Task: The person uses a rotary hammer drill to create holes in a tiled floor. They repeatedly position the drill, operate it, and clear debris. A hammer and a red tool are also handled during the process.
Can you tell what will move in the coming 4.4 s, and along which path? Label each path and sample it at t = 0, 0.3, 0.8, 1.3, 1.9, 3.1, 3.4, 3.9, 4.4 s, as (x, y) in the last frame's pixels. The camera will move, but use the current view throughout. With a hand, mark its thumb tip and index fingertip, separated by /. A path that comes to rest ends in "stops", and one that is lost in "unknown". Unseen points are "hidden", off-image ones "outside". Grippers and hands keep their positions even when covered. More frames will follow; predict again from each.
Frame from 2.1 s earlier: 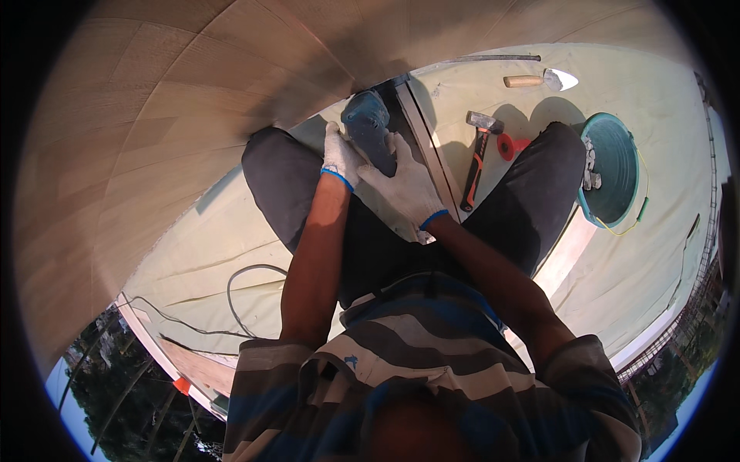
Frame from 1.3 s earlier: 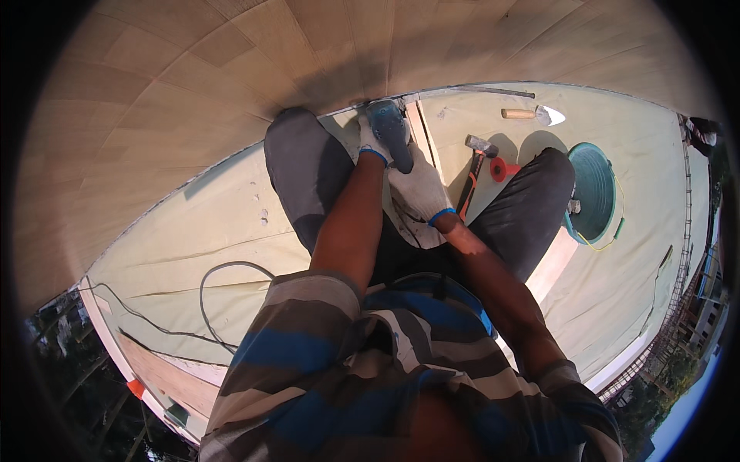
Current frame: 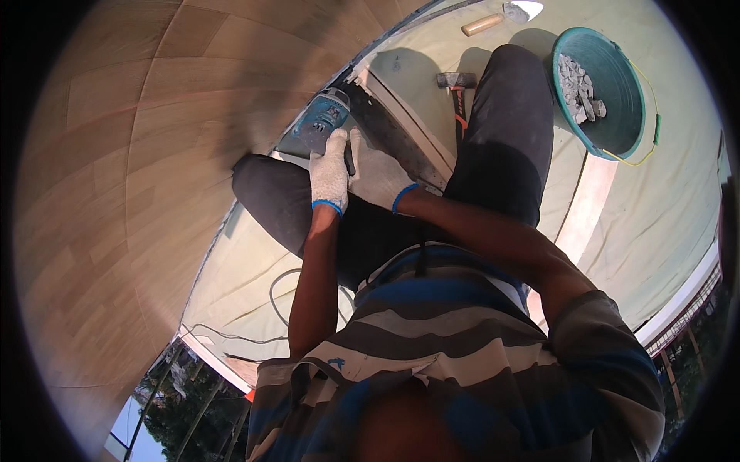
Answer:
left hand: (338, 133)/(338, 132) (335, 138)/(332, 140) (344, 133)/(334, 131) (345, 136)/(339, 132) (345, 139)/(345, 137) (345, 144)/(342, 147) (346, 141)/(343, 142) (351, 138)/(349, 137) (341, 146)/(343, 144)
right hand: (347, 177)/(357, 132) (343, 181)/(355, 139) (344, 169)/(361, 126) (343, 173)/(347, 149) (344, 177)/(346, 152) (350, 183)/(354, 158) (351, 181)/(354, 156) (351, 175)/(352, 145) (341, 182)/(346, 155)

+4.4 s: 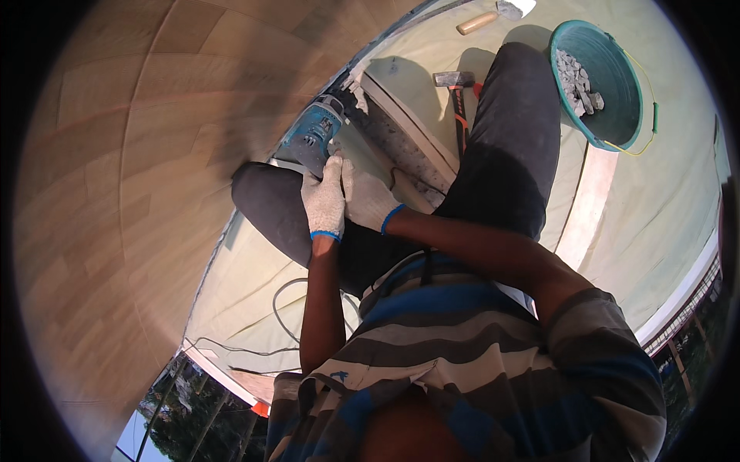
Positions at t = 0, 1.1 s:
right hand: (335, 192)/(339, 164) (437, 115)/(447, 117)

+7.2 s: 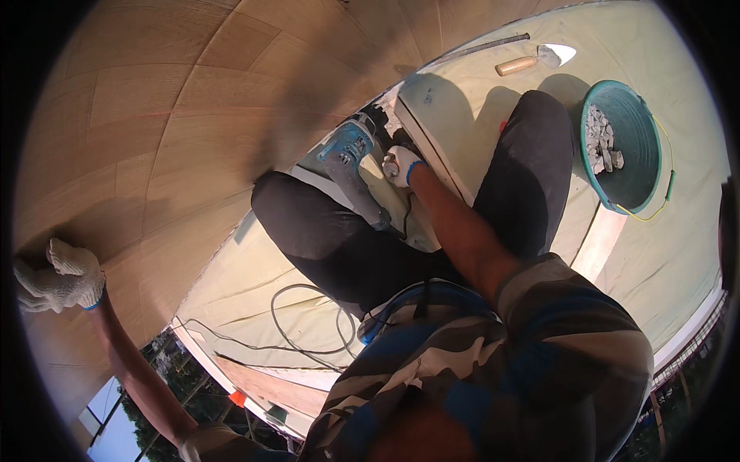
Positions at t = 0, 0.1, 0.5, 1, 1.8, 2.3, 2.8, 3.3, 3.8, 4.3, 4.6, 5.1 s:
blue rotary hammer drill: (347, 150) (347, 150) (347, 150) (338, 150) (333, 141) (335, 141) (343, 138) (350, 143) (354, 146) (347, 165) (373, 173) (390, 177)
hammer with orange and black handle: (395, 156) (397, 166) (426, 165) (453, 142) stops
right hand: (387, 152)/(389, 156) (385, 157)/(388, 160) (414, 167)/(416, 180) (381, 162)/(404, 139) (351, 208)/(356, 169) (336, 195)/(349, 165) (363, 187)/(371, 145) (357, 203)/(368, 171) (366, 195)/(370, 173) (359, 225)/(370, 200) (390, 236)/(395, 210) (396, 222)/(409, 203)

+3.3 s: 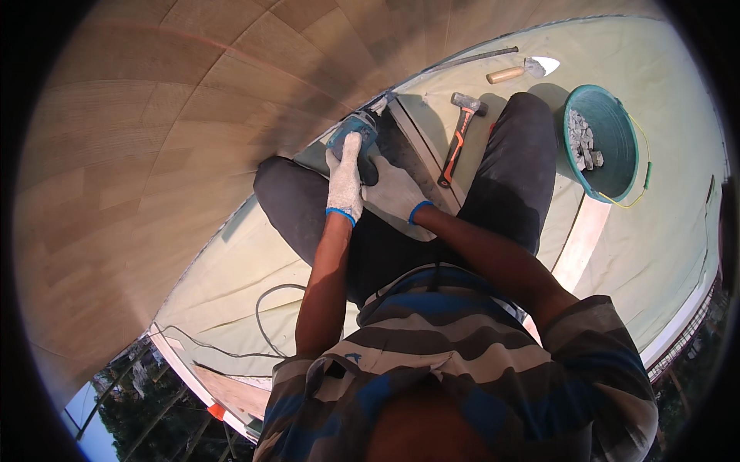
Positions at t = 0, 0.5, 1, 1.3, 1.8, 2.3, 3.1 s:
blue rotary hammer drill: (356, 135) (358, 139) (352, 155) (378, 163) (391, 171) (405, 155) (470, 223)
left hand: (349, 137)/(352, 139) (373, 156)/(373, 155) (374, 180)/(372, 181) (401, 190)/(398, 188) (409, 180)/(413, 186) (363, 160)/(378, 167) (390, 164)/(429, 163)
right hand: (363, 188)/(374, 160) (370, 183)/(375, 163) (363, 210)/(374, 188) (395, 221)/(400, 196) (400, 209)/(411, 194) (410, 191)/(415, 195) (500, 304)/(495, 259)

